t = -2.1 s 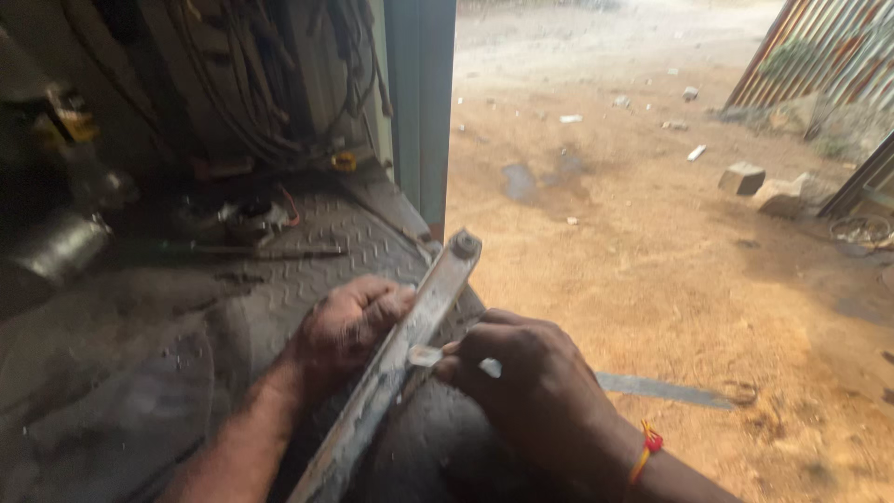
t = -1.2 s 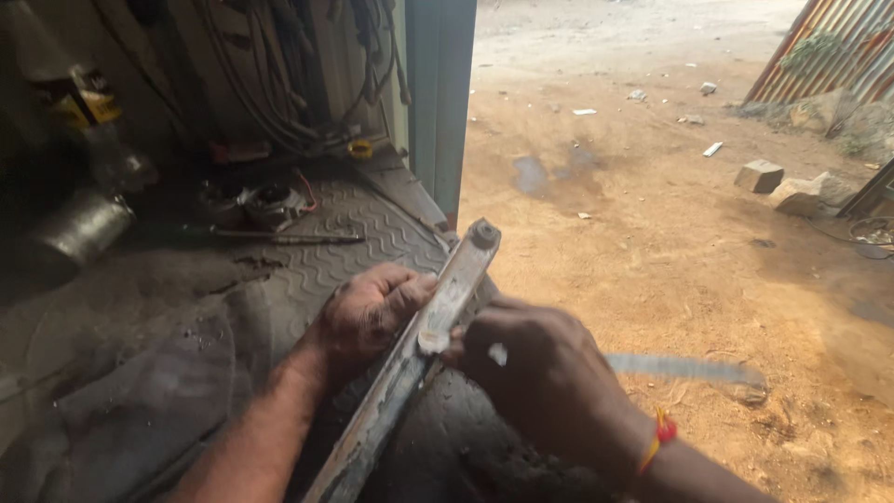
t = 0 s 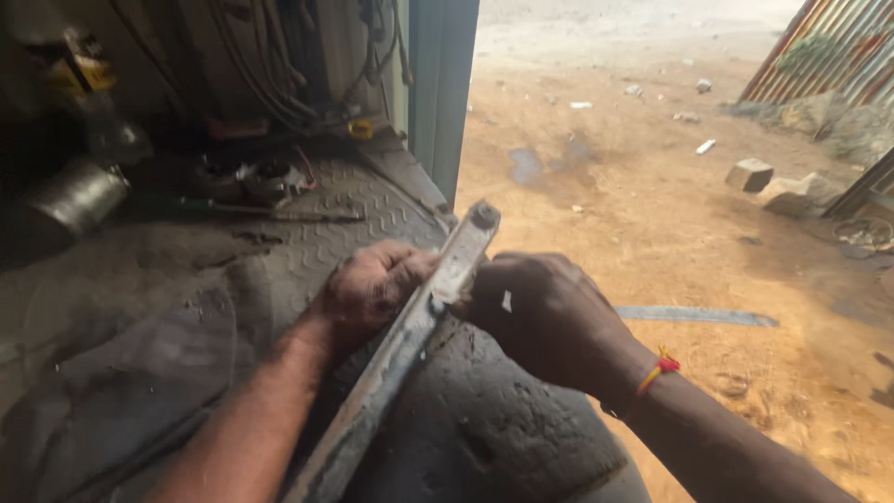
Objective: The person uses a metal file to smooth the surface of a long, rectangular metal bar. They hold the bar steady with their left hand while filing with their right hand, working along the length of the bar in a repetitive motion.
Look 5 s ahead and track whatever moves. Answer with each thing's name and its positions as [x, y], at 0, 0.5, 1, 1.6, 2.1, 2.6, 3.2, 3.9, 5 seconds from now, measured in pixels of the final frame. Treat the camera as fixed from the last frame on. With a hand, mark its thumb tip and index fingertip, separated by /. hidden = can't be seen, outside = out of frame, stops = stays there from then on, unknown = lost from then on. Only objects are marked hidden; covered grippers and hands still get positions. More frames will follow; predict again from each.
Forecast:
flat hacksaw blade used as a file: [626, 312] [622, 323] [608, 301] [601, 366] [608, 352] [609, 356] [610, 352] [614, 364] [613, 361]
long rectangular metal bar: [397, 355] [391, 352] [391, 343] [404, 338] [399, 334] [400, 350] [399, 339] [405, 343] [411, 342]
left hand: [435, 258]/[442, 288] [428, 252]/[443, 284] [408, 264]/[429, 283] [424, 263]/[433, 292] [419, 262]/[434, 281] [415, 279]/[437, 291] [416, 265]/[432, 281] [418, 268]/[441, 280] [425, 266]/[435, 294]
right hand: [460, 304]/[481, 311] [455, 311]/[495, 325] [459, 280]/[487, 288] [442, 368]/[451, 360] [449, 334]/[462, 339] [458, 334]/[483, 340] [445, 336]/[476, 353] [462, 353]/[479, 346] [479, 315]/[469, 318]

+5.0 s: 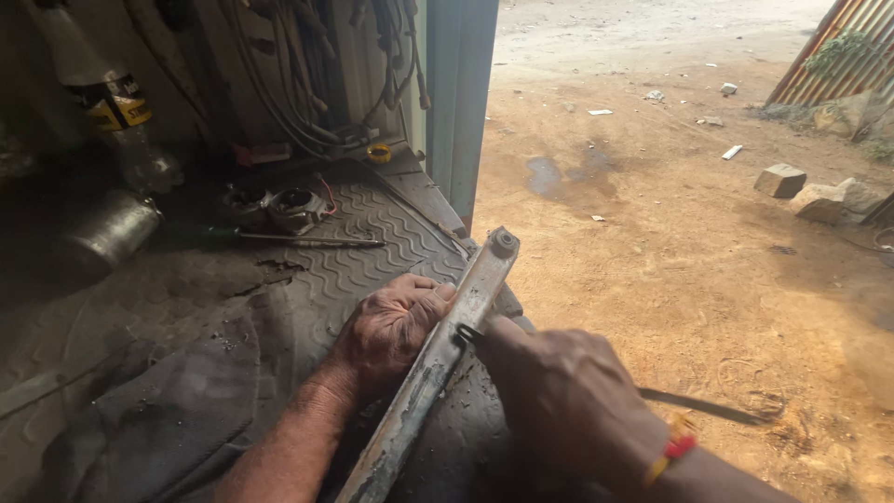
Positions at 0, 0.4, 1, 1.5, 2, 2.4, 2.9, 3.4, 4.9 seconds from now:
flat hacksaw blade used as a file: [648, 394] [645, 374] [645, 373] [638, 369] [659, 364] [674, 381] [643, 386] [647, 413] [637, 389]
long rectangular metal bar: [432, 369] [417, 377] [415, 382] [414, 375] [417, 377] [426, 365] [426, 370] [422, 380] [412, 370]
left hand: [446, 291]/[456, 317] [440, 299]/[466, 311] [435, 323]/[451, 329] [440, 288]/[457, 315] [442, 310]/[458, 303] [438, 291]/[451, 316] [445, 285]/[461, 293] [451, 305]/[475, 295] [439, 279]/[454, 292]
right hand: [502, 340]/[492, 343] [505, 350]/[488, 333] [503, 327]/[494, 324] [501, 338]/[490, 335] [510, 331]/[501, 327] [515, 322]/[542, 335] [493, 335]/[500, 350] [488, 359]/[468, 341] [484, 335]/[495, 350]

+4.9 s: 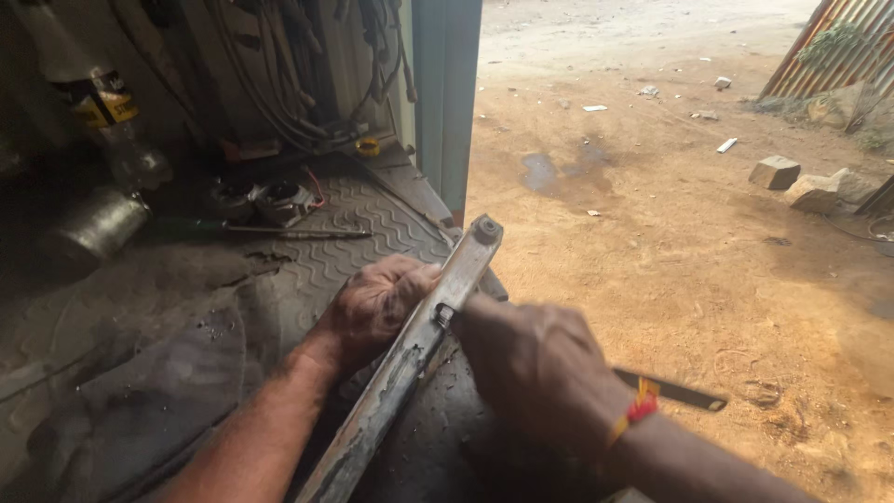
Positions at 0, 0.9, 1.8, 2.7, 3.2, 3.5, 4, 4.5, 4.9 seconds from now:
flat hacksaw blade used as a file: [623, 377] [631, 390] [638, 377] [499, 336] [553, 313] [558, 319] [567, 330] [509, 253] [478, 278]
long rectangular metal bar: [404, 362] [396, 375] [395, 380] [413, 342] [416, 351] [422, 346] [428, 326] [437, 312] [432, 317]
left hand: [429, 272]/[446, 286] [430, 277]/[438, 301] [436, 272]/[445, 304] [410, 280]/[432, 303] [434, 277]/[418, 312] [431, 278]/[433, 293] [426, 271]/[434, 301] [432, 278]/[439, 296] [431, 268]/[442, 295]
right hand: [473, 326]/[485, 341] [477, 371]/[458, 355] [486, 336]/[462, 319] [507, 360]/[502, 315] [565, 365]/[547, 320] [617, 385]/[595, 352] [571, 343]/[568, 296] [507, 257]/[507, 247] [485, 281]/[485, 269]

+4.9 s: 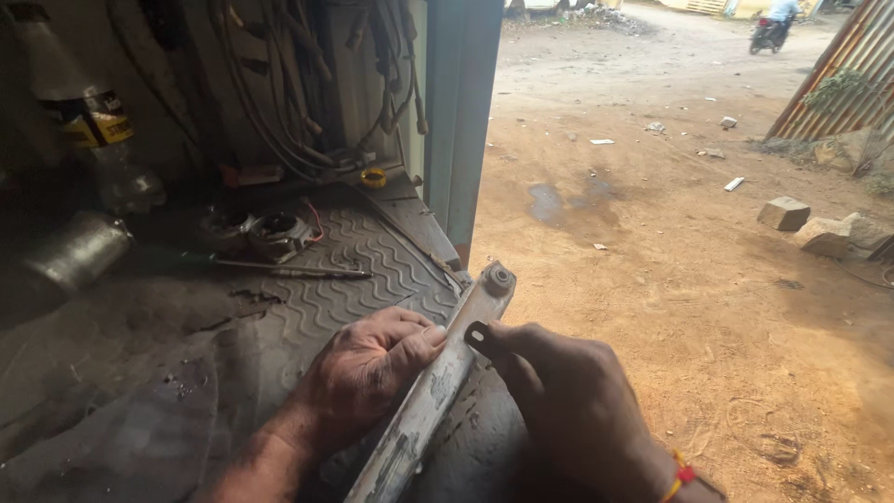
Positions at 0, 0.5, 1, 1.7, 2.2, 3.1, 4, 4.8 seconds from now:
flat hacksaw blade used as a file: [486, 342] [486, 354] [480, 355] [482, 367] [471, 364] [466, 369] [455, 417] outside
long rectangular metal bar: [433, 387] [429, 401] [424, 399] [420, 409] [423, 404] [406, 429] stops
left hand: [434, 332]/[445, 359] [436, 339]/[447, 357] [434, 329]/[440, 352] [431, 338]/[438, 356] [434, 330]/[435, 358] [430, 332]/[443, 363] [428, 347]/[452, 357] [419, 349]/[428, 378]
right hand: [494, 346]/[494, 332] [491, 357]/[491, 343] [486, 360]/[479, 345] [490, 376]/[487, 358] [481, 361]/[476, 345] [486, 402]/[469, 378] [467, 412]/[458, 391] [466, 441]/[452, 403]

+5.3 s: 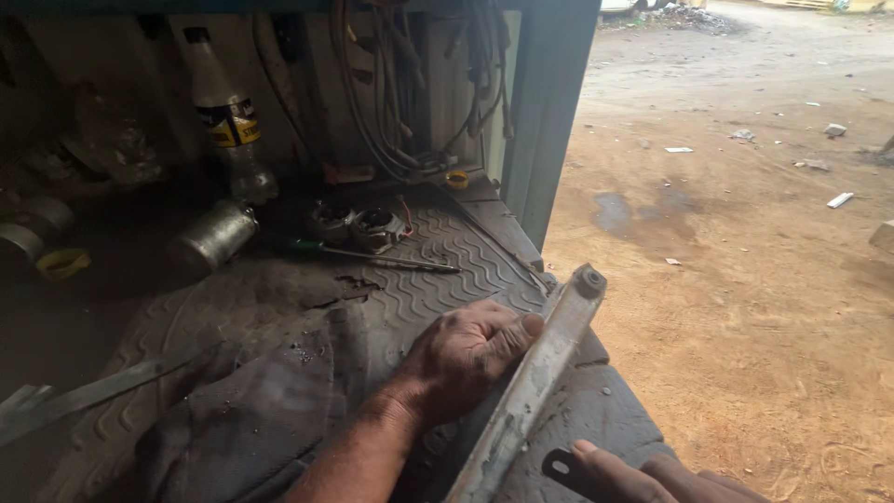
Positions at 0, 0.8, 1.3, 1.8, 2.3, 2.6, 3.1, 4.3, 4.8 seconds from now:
flat hacksaw blade used as a file: [576, 474] [565, 433] [661, 483] [637, 465] [671, 489] [573, 502] [551, 442] outside [816, 454]
long rectangular metal bar: [531, 387] [521, 397] [514, 406] [518, 399] [515, 404] [508, 411] [513, 402] [516, 404] [505, 407]
left hand: [534, 316]/[523, 360] [535, 323]/[524, 346] [538, 323]/[526, 349] [539, 322]/[528, 347] [537, 325]/[527, 345] [537, 332]/[524, 343] [532, 326]/[526, 344] [533, 326]/[534, 345] [531, 328]/[541, 337]
right hand: outside/[592, 446] [611, 486]/[579, 425] [561, 456]/[587, 463] [527, 462]/[547, 462] [663, 501]/[665, 430] outside/[564, 471] [586, 488]/[560, 441] [604, 396]/[580, 383] [572, 393]/[555, 391]

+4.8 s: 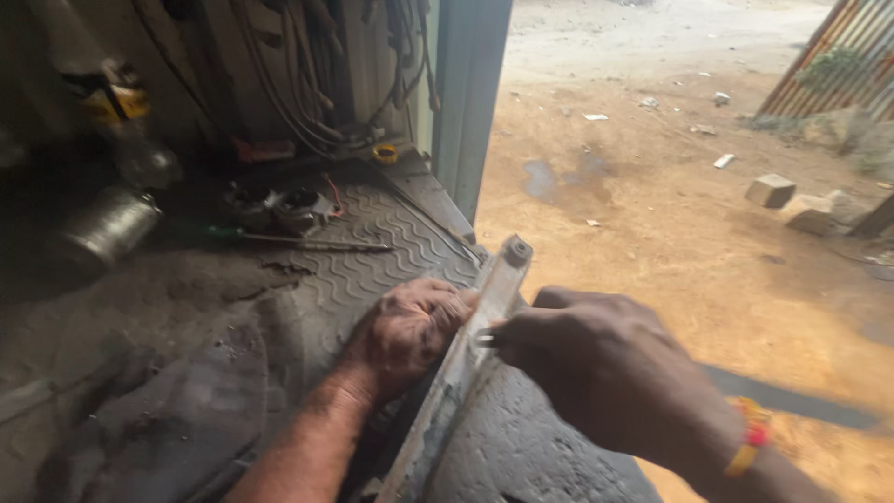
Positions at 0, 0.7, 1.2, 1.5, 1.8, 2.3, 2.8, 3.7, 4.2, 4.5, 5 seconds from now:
flat hacksaw blade used as a file: [719, 380] [798, 399] [624, 234] [658, 223] [793, 173] [675, 162] [692, 166] [641, 194] [685, 164] [687, 167] [672, 160]
left hand: [475, 296]/[486, 303] [476, 292]/[474, 309] [504, 316]/[521, 318] [506, 319]/[520, 305] [460, 301]/[468, 292] [491, 338]/[490, 309] [489, 344]/[492, 310] [496, 346]/[495, 311] [491, 350]/[493, 314] stops
right hand: [517, 353]/[501, 353] [572, 313]/[527, 301] [633, 146]/[642, 101] [596, 249]/[553, 271] [771, 154]/[704, 238] [633, 161]/[604, 229] [663, 149]/[638, 214] [632, 160]/[614, 218] [657, 147]/[613, 216] [649, 143]/[638, 219] [632, 174]/[623, 230]

